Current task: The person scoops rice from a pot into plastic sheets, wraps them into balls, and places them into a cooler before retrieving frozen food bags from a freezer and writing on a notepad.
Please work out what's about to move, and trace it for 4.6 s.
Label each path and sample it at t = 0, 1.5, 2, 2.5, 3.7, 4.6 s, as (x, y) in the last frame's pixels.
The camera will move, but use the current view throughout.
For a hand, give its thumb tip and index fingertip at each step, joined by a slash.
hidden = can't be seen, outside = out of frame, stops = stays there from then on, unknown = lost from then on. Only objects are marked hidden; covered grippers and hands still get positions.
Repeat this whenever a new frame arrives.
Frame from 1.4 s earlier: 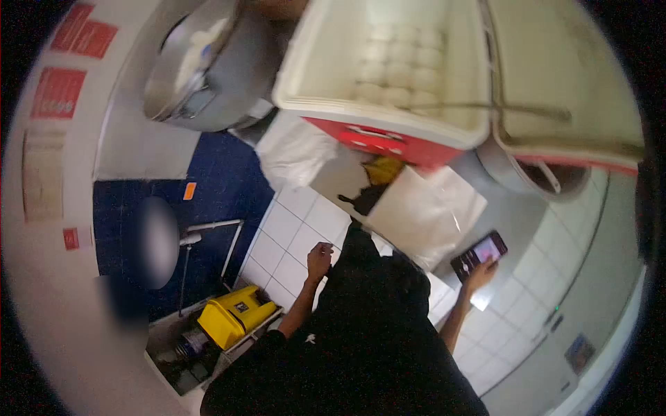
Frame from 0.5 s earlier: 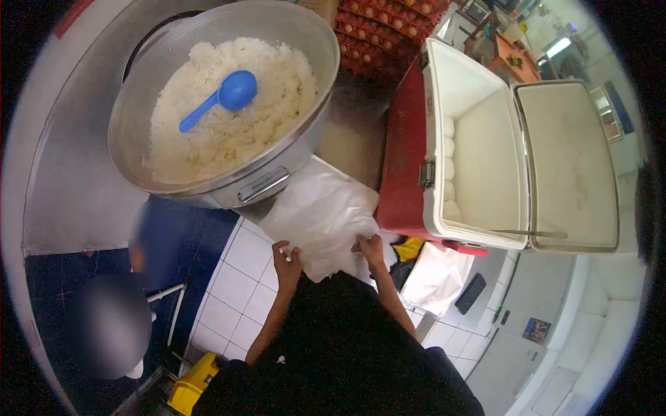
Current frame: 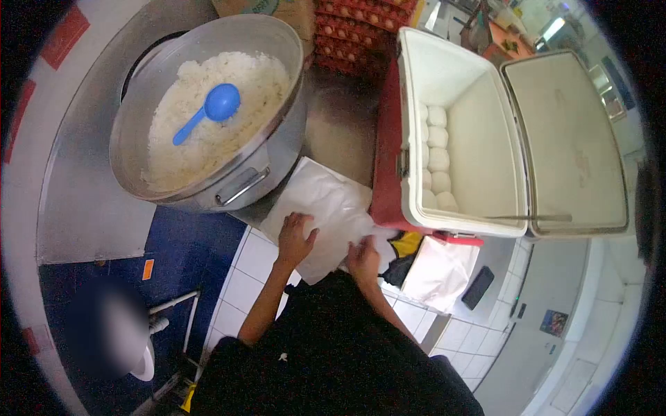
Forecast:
blue plastic rice scoop: (213, 107) (213, 107) (213, 107) (213, 107) (232, 94) (251, 159)
left hand: (315, 226)/(309, 212) (298, 200)/(293, 200) (314, 230)/(323, 209) (279, 182)/(276, 179) (217, 81)/(225, 77) (236, 123)/(243, 134)
right hand: (352, 243)/(359, 239) (355, 228)/(355, 228) (316, 237)/(334, 220) (327, 245)/(334, 226) (323, 226)/(330, 211) (326, 228)/(330, 209)

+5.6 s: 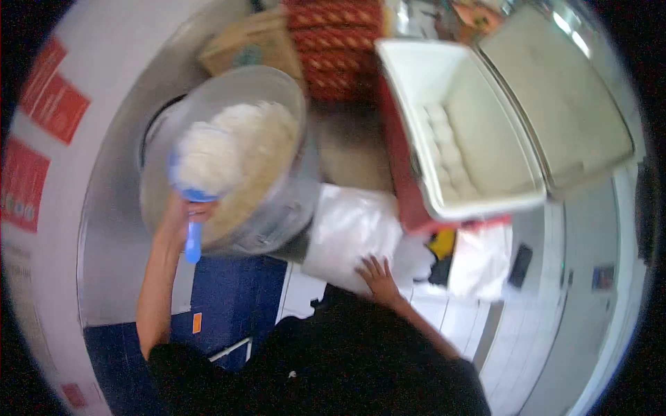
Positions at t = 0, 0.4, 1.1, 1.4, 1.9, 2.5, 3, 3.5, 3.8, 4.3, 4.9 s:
blue plastic rice scoop: (198, 193) (323, 262) (341, 251) (345, 246) (323, 212) (235, 185) stops
plastic rice wrapper sheet: (352, 237) (352, 237) (352, 237) (352, 237) (353, 245) (351, 252) (345, 251) (345, 252) (337, 253) (333, 255) (341, 258)
left hand: (203, 172)/(216, 186) (328, 250)/(341, 258) (367, 252)/(356, 232) (364, 250)/(352, 230) (335, 248)/(306, 228) (342, 221)/(353, 210) (326, 256)/(332, 247) (330, 250)/(330, 244) (327, 256)/(324, 245) (330, 260)/(322, 235) (316, 236)/(309, 225)
right hand: (358, 292)/(358, 265) (366, 285)/(362, 272) (371, 283)/(368, 274) (364, 284)/(366, 268) (368, 249)/(378, 243) (366, 229)/(365, 225) (361, 254)/(356, 248) (336, 262)/(335, 244) (339, 260)/(337, 244) (341, 260)/(341, 247) (338, 270)/(350, 258)

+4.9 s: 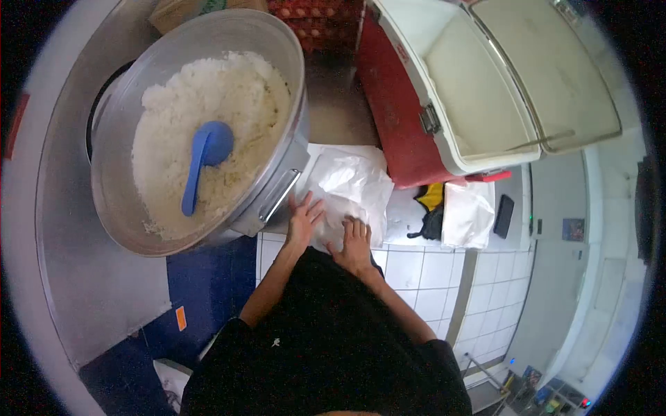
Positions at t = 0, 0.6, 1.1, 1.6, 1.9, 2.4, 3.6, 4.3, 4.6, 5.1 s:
plastic rice wrapper sheet: (333, 220) (327, 219) (332, 216) (333, 215) (328, 213) (334, 206) (367, 210) (524, 199) (516, 85) hidden
left hand: (306, 201)/(293, 189) (318, 204)/(319, 199) (322, 211)/(322, 200) (323, 203)/(322, 201) (319, 216)/(321, 209) (328, 203)/(319, 197) (330, 191)/(330, 184) (455, 215)/(446, 184) (483, 170)/(461, 124) (228, 155)/(208, 141)
right hand: (335, 234)/(345, 220) (355, 211)/(353, 206) (356, 217)/(358, 211) (350, 210)/(355, 202) (349, 218)/(351, 204) (349, 206)/(360, 199) (389, 188)/(372, 191) (466, 195)/(475, 184) (506, 64)/(489, 66) (391, 125)/(394, 121)

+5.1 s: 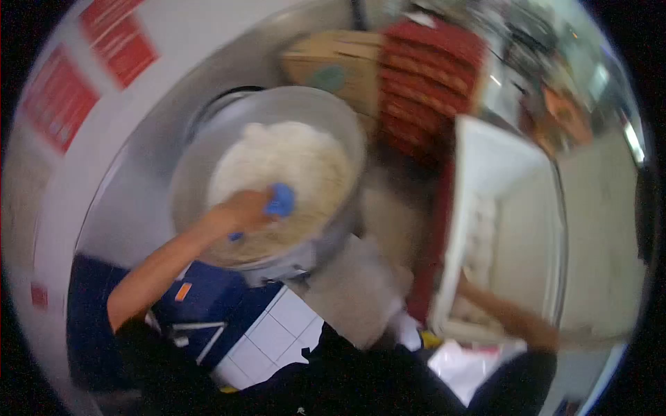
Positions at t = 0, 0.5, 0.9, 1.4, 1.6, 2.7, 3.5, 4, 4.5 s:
blue plastic rice scoop: (275, 203) (277, 205) (315, 194) (301, 233) (279, 235) (335, 314) (362, 304) (363, 307) (258, 197)
left hand: (273, 216)/(267, 196) (271, 178)/(277, 166) (316, 172)/(317, 175) (299, 204)/(303, 217) (283, 214)/(293, 219) (335, 304)/(340, 316) (370, 310)/(374, 290) (361, 316)/(362, 297) (279, 288)/(272, 260)
right hand: (430, 254)/(439, 250) (473, 178)/(481, 172) (448, 187)/(459, 160) (446, 187)/(456, 163) (448, 186)/(459, 163) (342, 342)/(346, 329) (341, 340)/(342, 333) (350, 344)/(350, 336) (349, 340)/(350, 332)

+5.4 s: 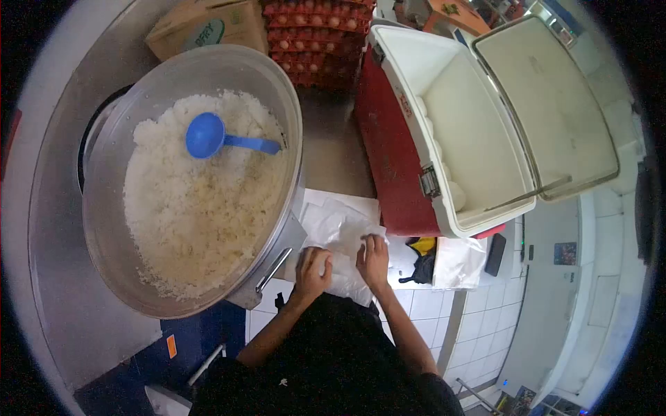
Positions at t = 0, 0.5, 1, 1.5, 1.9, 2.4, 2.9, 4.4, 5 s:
plastic rice wrapper sheet: (343, 255) (341, 257) (333, 261) (334, 255) (342, 252) (329, 254) (333, 254) (360, 256) (410, 288)
left hand: (329, 253)/(325, 247) (332, 223)/(340, 215) (320, 268)/(323, 264) (318, 261)/(317, 256) (323, 247)/(324, 234) (308, 273)/(308, 265) (318, 244)/(327, 235) (360, 274)/(353, 255) (428, 314)/(432, 257)
right hand: (362, 244)/(365, 234) (364, 236)/(363, 228) (358, 273)/(355, 265) (349, 257)/(354, 240) (349, 259)/(349, 240) (348, 252)/(348, 234) (348, 254)/(350, 243) (376, 265)/(372, 252) (426, 286)/(426, 268)

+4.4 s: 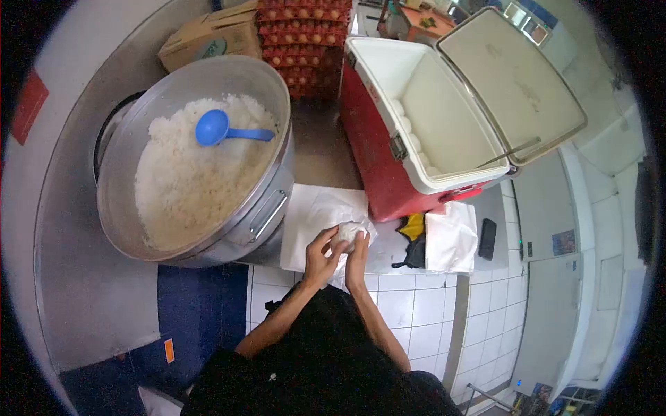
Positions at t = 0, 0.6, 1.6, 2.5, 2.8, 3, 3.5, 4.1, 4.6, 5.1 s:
blue plastic rice scoop: (223, 129) (223, 129) (223, 129) (163, 125) (196, 144) (195, 124) (243, 182) (188, 175) (197, 140) (209, 131)
plastic rice wrapper sheet: (349, 235) (401, 227) hidden hidden hidden hidden hidden hidden hidden hidden
left hand: (346, 240)/(339, 225) (399, 227)/(398, 186) (224, 132)/(223, 128) (166, 147)/(167, 119) (184, 132)/(189, 121) (186, 111)/(190, 108) (237, 160)/(240, 164) (186, 171)/(185, 148) (200, 152)/(200, 130) (213, 116)/(207, 114)
right hand: (362, 233)/(358, 226) (400, 219)/(400, 209) (389, 167)/(386, 166) (372, 95)/(378, 73) (372, 94)/(377, 72) (372, 94)/(377, 70) (373, 95)/(378, 72) (372, 92)/(375, 69) (377, 99)/(381, 76) (378, 98)/(382, 75)

